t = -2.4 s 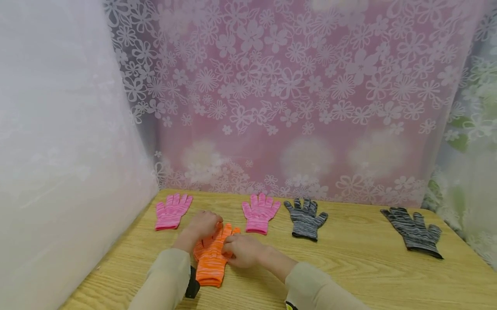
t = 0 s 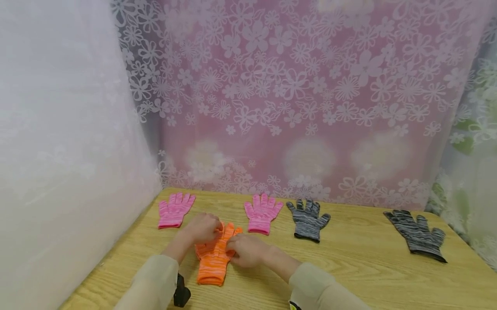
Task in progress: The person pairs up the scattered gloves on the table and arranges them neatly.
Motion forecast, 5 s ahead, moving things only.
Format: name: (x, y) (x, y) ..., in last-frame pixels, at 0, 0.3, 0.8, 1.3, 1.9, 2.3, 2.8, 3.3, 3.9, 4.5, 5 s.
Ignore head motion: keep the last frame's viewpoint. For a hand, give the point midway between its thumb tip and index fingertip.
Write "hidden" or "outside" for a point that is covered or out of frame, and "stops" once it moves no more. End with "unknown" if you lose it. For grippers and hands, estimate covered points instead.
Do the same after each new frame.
left hand: (226, 233) (225, 240) (225, 257) (225, 265) stops
right hand: (234, 256) (235, 256) (235, 254) (236, 237) stops

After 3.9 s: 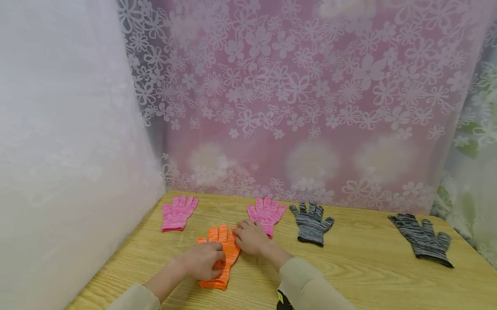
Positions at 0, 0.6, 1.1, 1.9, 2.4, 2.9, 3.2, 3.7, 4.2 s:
left hand: (227, 267) (228, 268) (227, 268) (228, 268) (228, 267) (228, 268) (228, 268) (228, 268) (214, 241)
right hand: (239, 234) (238, 233) (238, 237) (247, 234) (247, 235) (246, 235) (245, 241) (243, 243) (234, 255)

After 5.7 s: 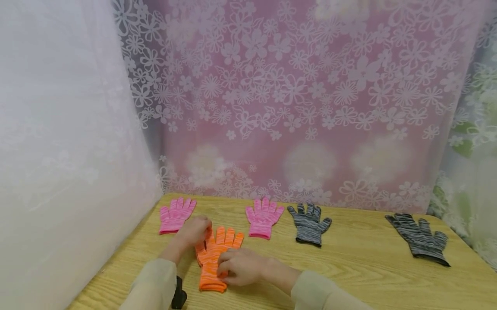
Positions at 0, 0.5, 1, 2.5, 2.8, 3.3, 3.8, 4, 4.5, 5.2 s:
left hand: (214, 231) (214, 234) (218, 233) (218, 242) (217, 243) (209, 239) (205, 242) (205, 242) (209, 251) (210, 262)

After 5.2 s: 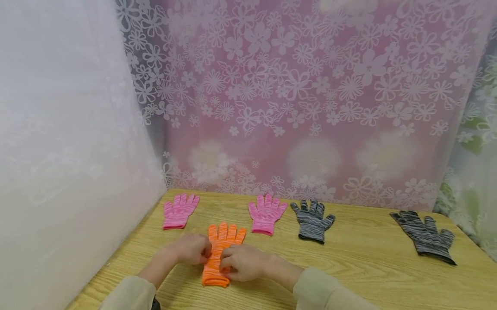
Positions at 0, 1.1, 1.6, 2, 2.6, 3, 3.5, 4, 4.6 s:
left hand: (213, 258) (214, 260) (225, 256) (230, 261) stops
right hand: (229, 273) (225, 289) (232, 292) (251, 282) (268, 239) (273, 224) (269, 228) (273, 233) (281, 222)

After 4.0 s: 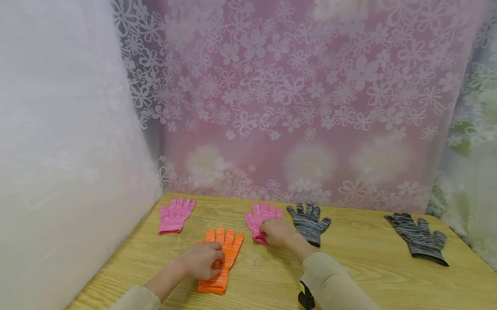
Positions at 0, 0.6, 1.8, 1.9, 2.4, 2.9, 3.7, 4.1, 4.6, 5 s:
pink knit glove: (262, 224) (266, 217) (277, 231) (275, 239) (270, 258) (271, 262) stops
left hand: (228, 267) (228, 267) (227, 267) (227, 268) (228, 264) (199, 233) (179, 234) (178, 234) (175, 232) (176, 210)
right hand: (270, 236) (277, 225) (290, 226) (288, 234) (283, 268) (276, 282) (274, 286) (276, 288) (277, 292) (282, 288)

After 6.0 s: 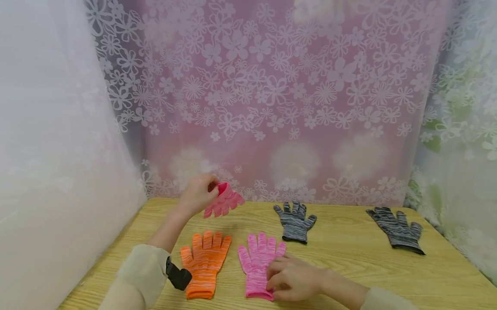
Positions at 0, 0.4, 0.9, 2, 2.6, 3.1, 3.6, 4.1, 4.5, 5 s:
pink knit glove: (224, 199) (244, 208) (264, 226) (263, 261) stops
left hand: (225, 188) (246, 198) (265, 218) (267, 281) (268, 293) (272, 292) (272, 297) stops
right hand: (275, 292) (277, 293) (278, 294) (288, 282) (282, 290) (281, 273) (284, 249) (282, 245) (285, 243) (283, 237)

